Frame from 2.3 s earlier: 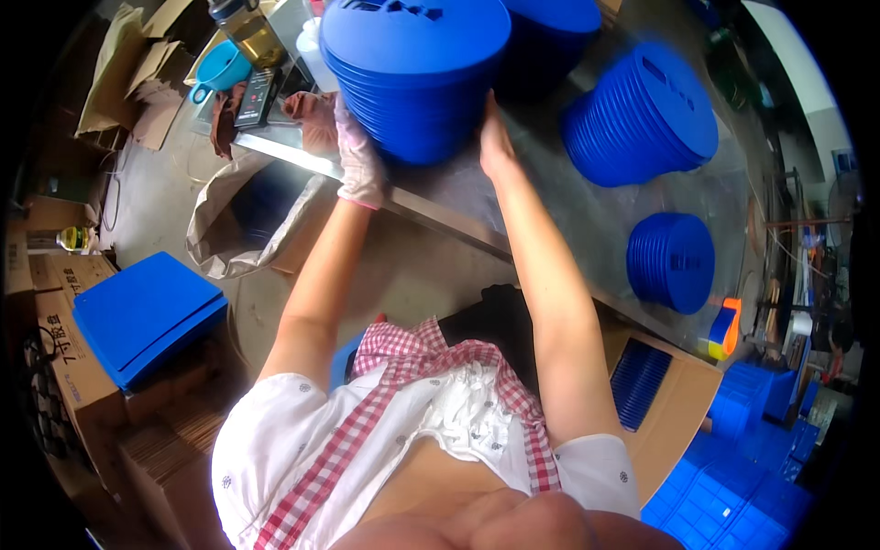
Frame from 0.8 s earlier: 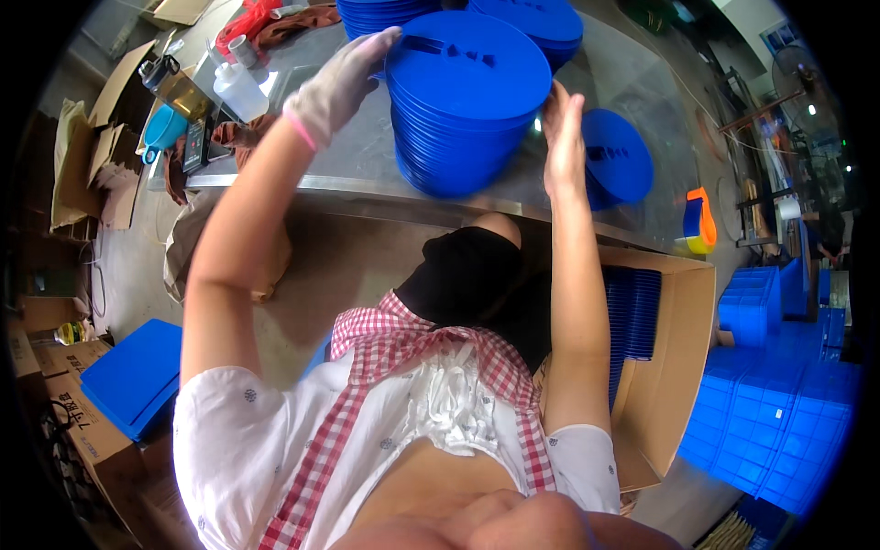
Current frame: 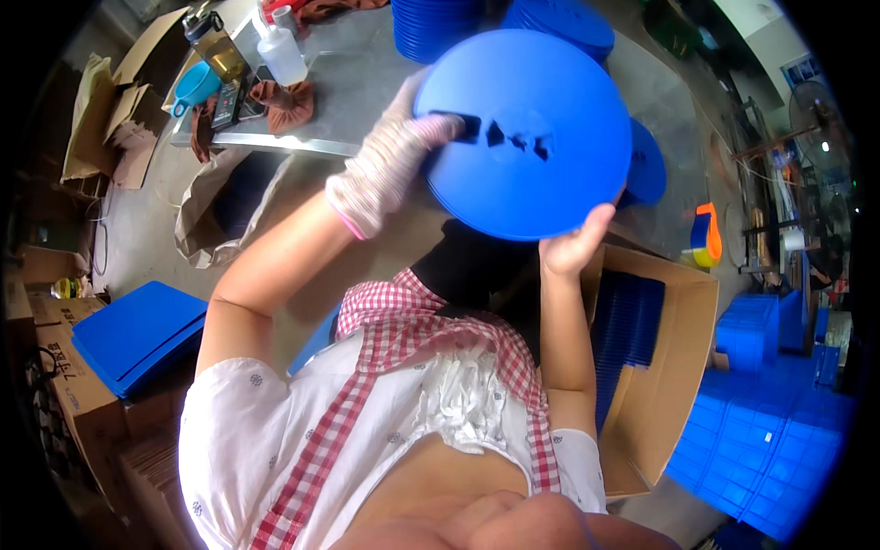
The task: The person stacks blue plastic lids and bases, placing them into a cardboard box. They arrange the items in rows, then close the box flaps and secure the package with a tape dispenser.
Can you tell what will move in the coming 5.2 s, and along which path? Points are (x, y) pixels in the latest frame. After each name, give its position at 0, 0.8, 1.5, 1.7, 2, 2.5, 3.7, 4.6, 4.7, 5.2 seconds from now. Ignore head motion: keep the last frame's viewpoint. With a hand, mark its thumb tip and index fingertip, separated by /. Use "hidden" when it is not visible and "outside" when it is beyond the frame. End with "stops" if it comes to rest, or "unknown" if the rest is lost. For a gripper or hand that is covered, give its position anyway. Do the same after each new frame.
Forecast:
stack of blue plastic discs: (523, 135) (583, 270) (530, 274) (528, 271) (528, 268) (537, 272) (598, 292) (554, 278) stops
left hand: (460, 127)/(447, 76) (561, 251)/(569, 249) (537, 242)/(549, 241) (528, 239)/(540, 238) (516, 237)/(528, 236) (530, 240)/(541, 239) (594, 288)/(593, 279) (561, 275)/(568, 258) (561, 274)/(568, 256) (557, 263)/(565, 245)
right hand: (611, 202)/(609, 145) (667, 342)/(678, 295) (638, 329)/(660, 312) (640, 336)/(663, 317) (623, 325)/(675, 310) (647, 333)/(674, 325) (635, 336)/(664, 327) (628, 336)/(662, 325) (594, 355)/(631, 336) (600, 355)/(642, 341)

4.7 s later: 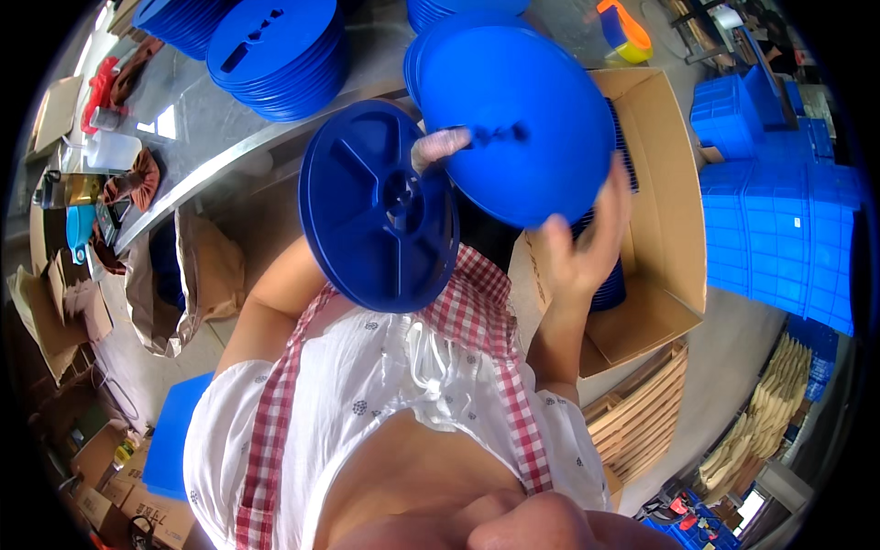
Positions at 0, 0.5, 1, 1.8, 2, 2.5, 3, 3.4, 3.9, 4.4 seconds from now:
stack of blue plastic discs: (458, 154) (454, 152) (424, 148) (366, 139) (371, 143) (396, 156) (380, 155) (358, 184) (352, 194) (350, 187)
left hand: (434, 151)/(439, 126) (418, 143)/(425, 117) (386, 136)/(392, 108) (354, 157)/(364, 124) (348, 177)/(358, 140) (361, 144)/(371, 113) (340, 144)/(352, 112) (317, 160)/(330, 125) unknown
right hand: (533, 223)/(567, 177) (539, 219)/(585, 176) (547, 193)/(600, 151) (528, 235)/(569, 171) (592, 110)/(596, 74) (553, 143)/(605, 96) (555, 134)/(589, 84) (506, 81)/(484, 57) (432, 85)/(474, 91) (463, 90)/(484, 94)

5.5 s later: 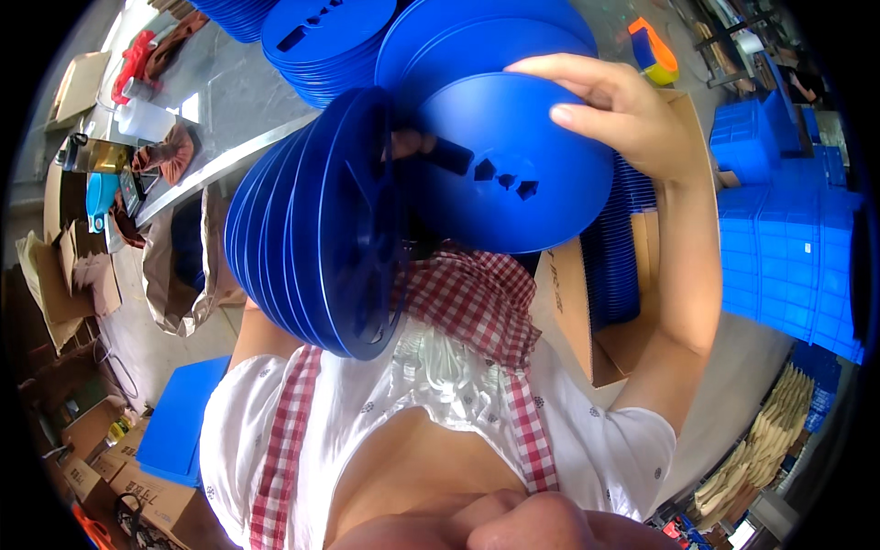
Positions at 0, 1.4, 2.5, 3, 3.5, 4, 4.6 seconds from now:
stack of blue plastic discs: (401, 176) (405, 163) (415, 151) (420, 145) (425, 139) (431, 133) (436, 139)
single blue plastic disc: (509, 165) (515, 150) (517, 119) (604, 127) (592, 67) (576, 77) (576, 77)
right hand: (549, 110)/(514, 80) (500, 91)/(520, 65) (576, 99)/(568, 64) (642, 133)/(635, 116) (619, 88)/(623, 87) (546, 161)/(574, 101) (604, 137)/(617, 95)

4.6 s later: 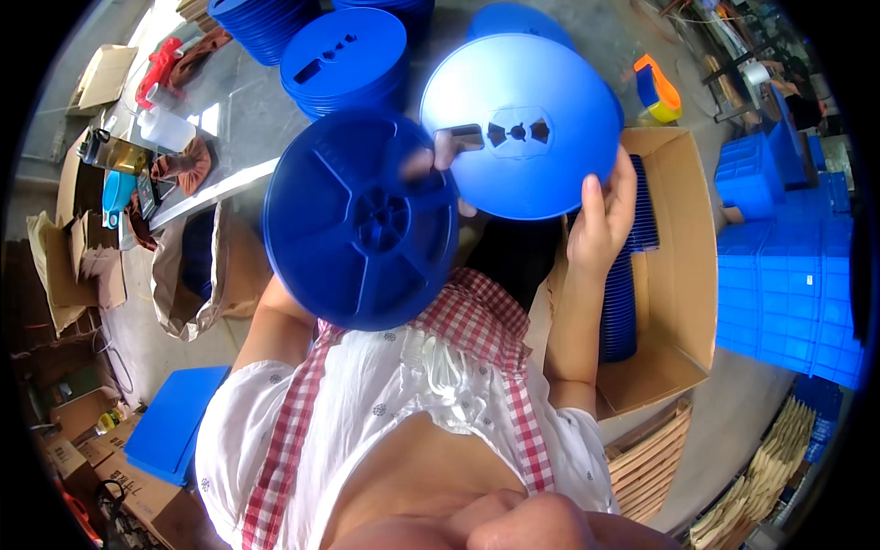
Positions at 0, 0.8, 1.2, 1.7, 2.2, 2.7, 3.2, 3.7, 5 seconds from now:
stack of blue plastic discs: (429, 179) (477, 206) (525, 273) (536, 257) (589, 281) (643, 299) (642, 291) (633, 275) (653, 244)
single blue plastic disc: (613, 107) (613, 107) (613, 107) (613, 107) (613, 107) (613, 107) (613, 107) (613, 107) (602, 190)
left hand: (418, 145)/(451, 141) (532, 164)/(558, 181) (510, 237)/(507, 243) (514, 224)/(489, 216) (588, 246)/(561, 256) (627, 268)/(619, 292) (627, 258)/(616, 290) (629, 296)/(612, 311) (534, 150)/(538, 127)
right hand: (588, 180)/(605, 137) (507, 314)/(588, 235) (551, 323)/(584, 268) (566, 306)/(581, 257) (621, 302)/(631, 276) (673, 287)/(665, 284) (670, 270)/(665, 274) (650, 284)/(653, 287) (637, 179)/(628, 168)

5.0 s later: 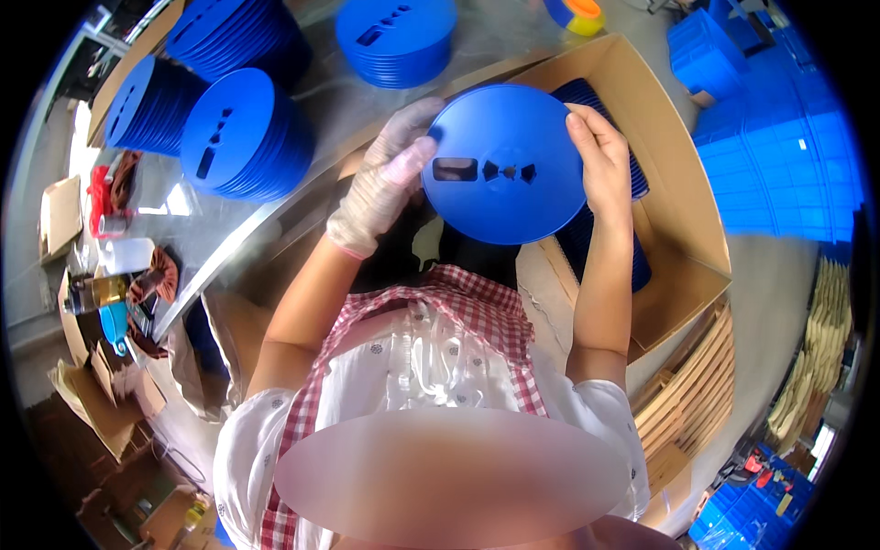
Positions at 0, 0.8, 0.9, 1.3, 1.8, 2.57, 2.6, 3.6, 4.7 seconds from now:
single blue plastic disc: (507, 165) (461, 186) (466, 189) (452, 219) (460, 187) (455, 204) (458, 202) (453, 191) (470, 153)
left hand: (433, 141)/(437, 107) (410, 144)/(411, 138) (424, 142)/(424, 134) (434, 166)/(444, 149) (406, 177)/(422, 130) (427, 146)/(438, 126) (429, 162)/(441, 129) (457, 156)/(450, 110) (438, 143)/(419, 108)
right hand: (568, 114)/(555, 106) (520, 148)/(506, 110) (523, 151)/(507, 112) (496, 166)/(478, 134) (508, 164)/(503, 113) (502, 169)/(491, 125) (504, 167)/(494, 123) (499, 164)/(492, 117) (563, 125)/(538, 98)

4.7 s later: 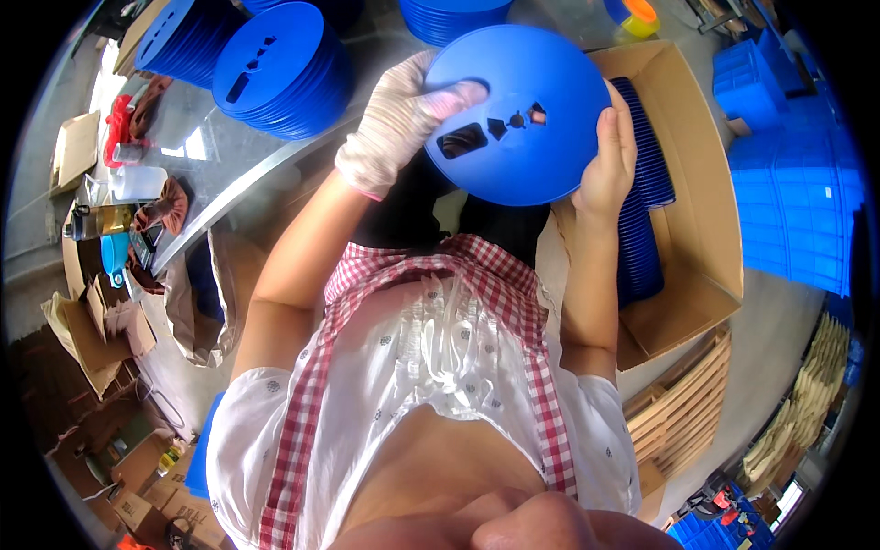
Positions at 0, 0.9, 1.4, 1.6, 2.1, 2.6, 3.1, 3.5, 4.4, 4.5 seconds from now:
single blue plastic disc: (517, 117) (520, 127) (536, 133) (554, 139) (684, 247) (673, 222) hidden hidden hidden hidden
left hand: (492, 95)/(474, 61) (533, 104)/(495, 27) (568, 101)/(546, 40) (543, 43)/(536, 35) (433, 145)/(440, 138) (439, 150)/(453, 142) (440, 130)/(445, 113) (334, 113)/(312, 86) (249, 88)/(249, 82) (245, 92)/(244, 85)
right hand: (615, 106)/(592, 77) (640, 125)/(581, 88) (648, 126)/(582, 87) (654, 137)/(618, 109) (698, 264)/(709, 255) (683, 226)/(703, 230) (663, 191)/(665, 184) (482, 55)/(469, 36) (309, 20)/(317, 12) (300, 20)/(312, 9)

